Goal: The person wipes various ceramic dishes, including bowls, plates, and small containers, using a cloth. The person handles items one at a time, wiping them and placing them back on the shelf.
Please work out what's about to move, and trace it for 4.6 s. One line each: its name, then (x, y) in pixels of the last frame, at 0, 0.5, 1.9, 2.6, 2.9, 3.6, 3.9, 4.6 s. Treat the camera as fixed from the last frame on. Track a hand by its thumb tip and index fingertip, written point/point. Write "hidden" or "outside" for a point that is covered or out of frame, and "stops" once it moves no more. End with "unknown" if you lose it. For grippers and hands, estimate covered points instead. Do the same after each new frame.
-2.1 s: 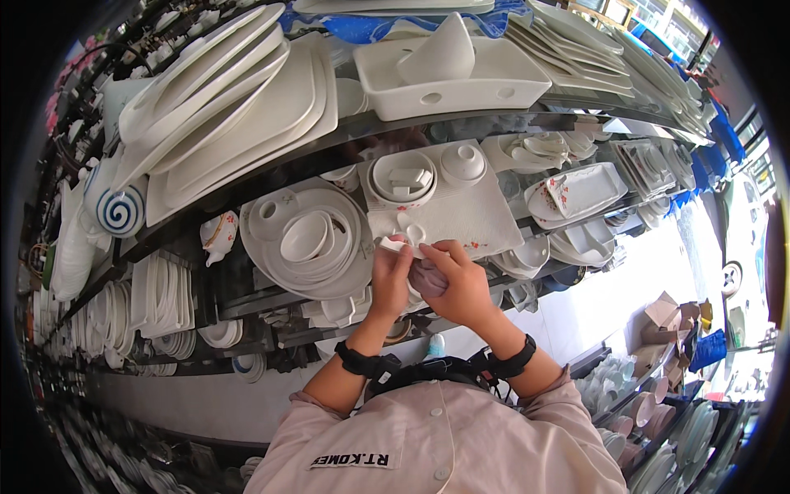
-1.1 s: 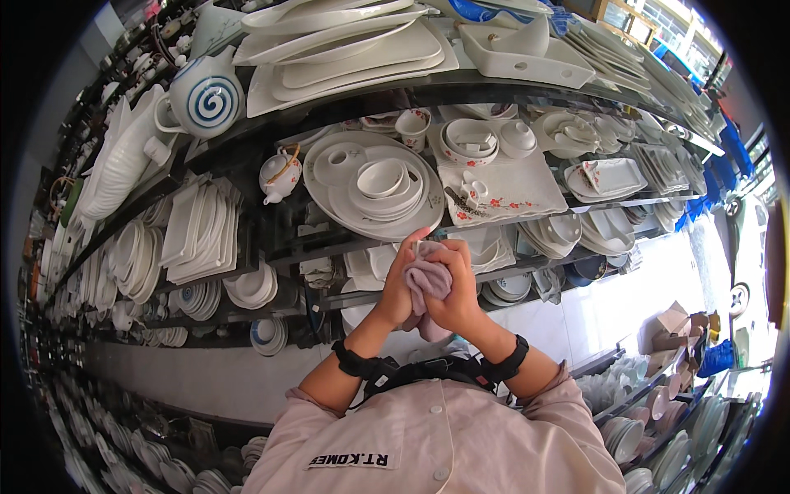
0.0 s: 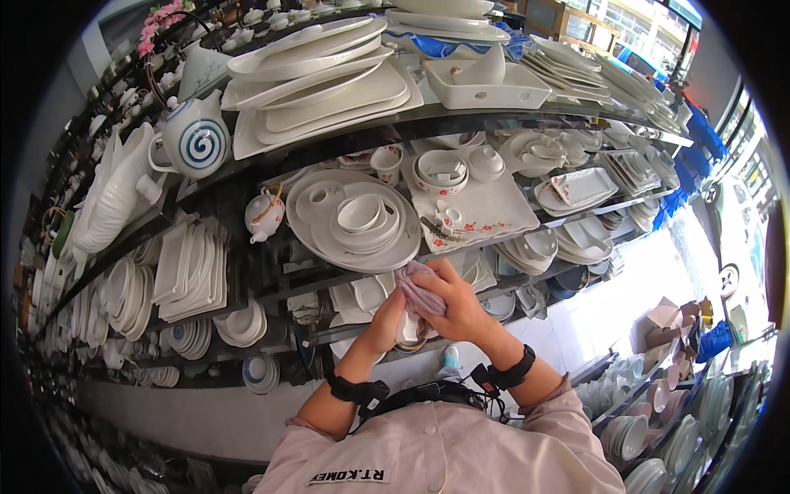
mauve cloth: (421, 294) (431, 293) (444, 302) (451, 287) (438, 310) (448, 313) (451, 294) (459, 304)
small white ceramic chopstick rest: (409, 324) (413, 313) (422, 273) (419, 277) (418, 275) (431, 271) (433, 273) (422, 283)
left hand: (399, 286)/(428, 279) (403, 275)/(433, 274) (413, 266)/(428, 251) (410, 263)/(428, 242) (412, 266)/(431, 249) (432, 274)/(438, 250) (430, 279)/(441, 256) (422, 289)/(434, 273)
right hand: (416, 309)/(412, 279) (428, 303)/(425, 275) (439, 314)/(439, 294) (435, 299)/(443, 273) (426, 296)/(432, 267) (426, 305)/(427, 284) (427, 310)/(438, 271) (456, 294)/(457, 270)

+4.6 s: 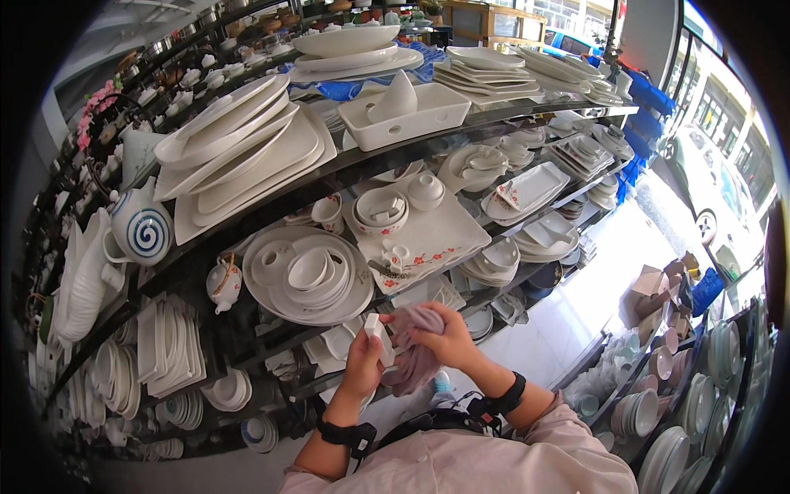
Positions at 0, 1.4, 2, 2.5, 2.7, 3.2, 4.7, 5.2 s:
mauve cloth: (416, 343) (425, 333) (430, 228) (410, 236) (407, 235) (427, 224) (450, 237) (454, 236)
small white ceramic chopstick rest: (375, 330) hidden hidden hidden hidden (385, 213) stops
left hand: (375, 336)/(387, 317) (414, 341)/(409, 321) (392, 269)/(388, 263) (370, 273)/(367, 271) (365, 268)/(364, 268) (395, 266)/(385, 262) (421, 256)/(395, 240) (418, 252)/(408, 239)
right hand: (411, 335)/(408, 310) (434, 347)/(418, 322) (429, 230)/(425, 214) (393, 218)/(385, 208) (390, 218)/(382, 205) (412, 214)/(411, 194) (448, 236)/(446, 218) (450, 233)/(449, 216)

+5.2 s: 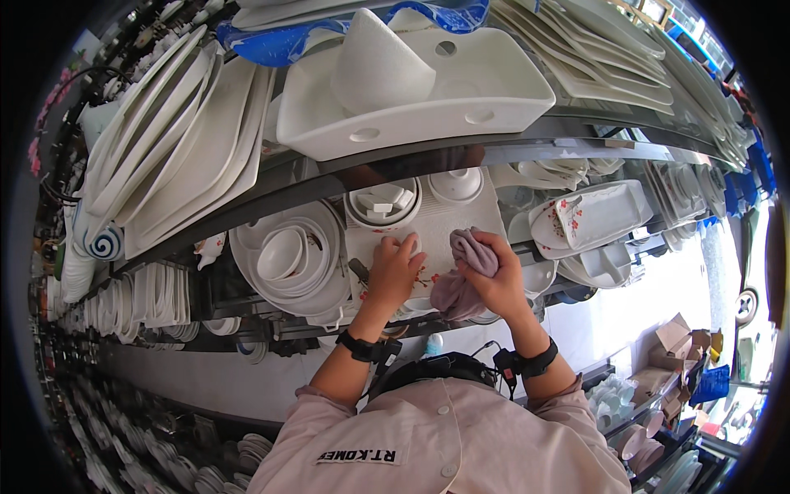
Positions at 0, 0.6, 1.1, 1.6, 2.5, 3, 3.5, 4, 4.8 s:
mauve cloth: (464, 269) (442, 260) (432, 276) (360, 351) (309, 399) (303, 404) (314, 408) (332, 397) (399, 335)
white ceramic spoon rest: hidden (423, 283) (393, 294) hidden hidden (283, 403) (290, 404) (300, 394) (366, 329)
white ceramic spoon rest: hidden (412, 294) (381, 317) hidden hidden hidden hidden hidden (355, 358)
left hand: (422, 256)/(415, 233) (419, 261)/(435, 259) (397, 288)/(404, 254) (342, 313)/(369, 316) (288, 378)/(307, 371) (286, 388)/(302, 383) (292, 390)/(310, 384) (298, 379)/(316, 377) (361, 325)/(376, 319)
right hand: (460, 264)/(471, 235) (432, 279)/(434, 239) (420, 281)/(432, 259) (367, 354)/(353, 354) (313, 400)/(302, 388) (300, 400)/(295, 384) (316, 402)/(312, 386) (326, 392)/(330, 373) (401, 332)/(405, 305)

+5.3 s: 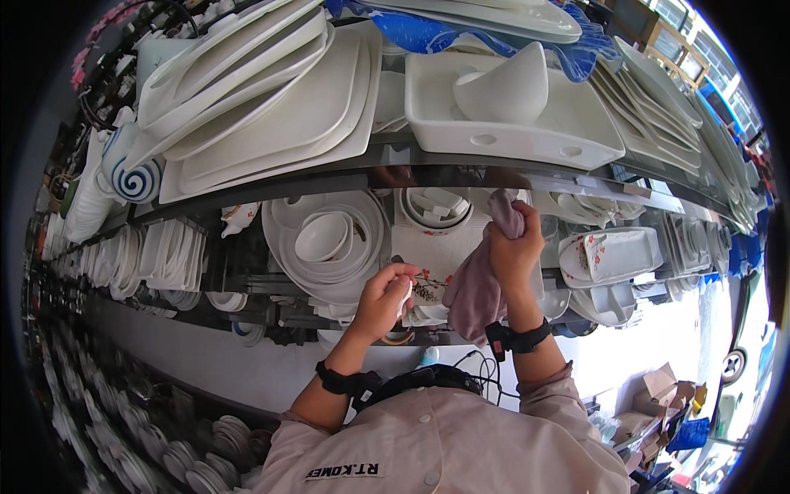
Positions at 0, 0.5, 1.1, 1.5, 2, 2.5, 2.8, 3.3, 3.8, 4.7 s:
mauve cloth: (484, 269) (471, 262) (469, 268) (469, 249) (417, 318) (369, 355) (357, 364) (337, 382) (322, 372) (322, 370)
white ceramic spoon rest: (406, 294) (415, 270) (399, 270) (410, 277) (403, 275) (367, 316) (348, 326) (335, 343) (319, 331) (327, 325)
left hand: (407, 278)/(417, 273) (412, 255)/(421, 249) (396, 253)/(405, 246) (414, 260)/(419, 250) (405, 275)/(412, 262) (370, 320)/(374, 306) (352, 340)/(364, 309) (309, 335)/(334, 318) (305, 319)/(331, 330) (311, 309)/(335, 326)
right hand: (497, 219)/(511, 205) (472, 204)/(484, 190) (460, 208)/(476, 189) (464, 241)/(478, 204) (415, 331)/(427, 286) (357, 360)/(374, 330) (346, 364)/(365, 332) (347, 371)/(354, 333) (314, 383)/(317, 355) (325, 382)/(313, 357)

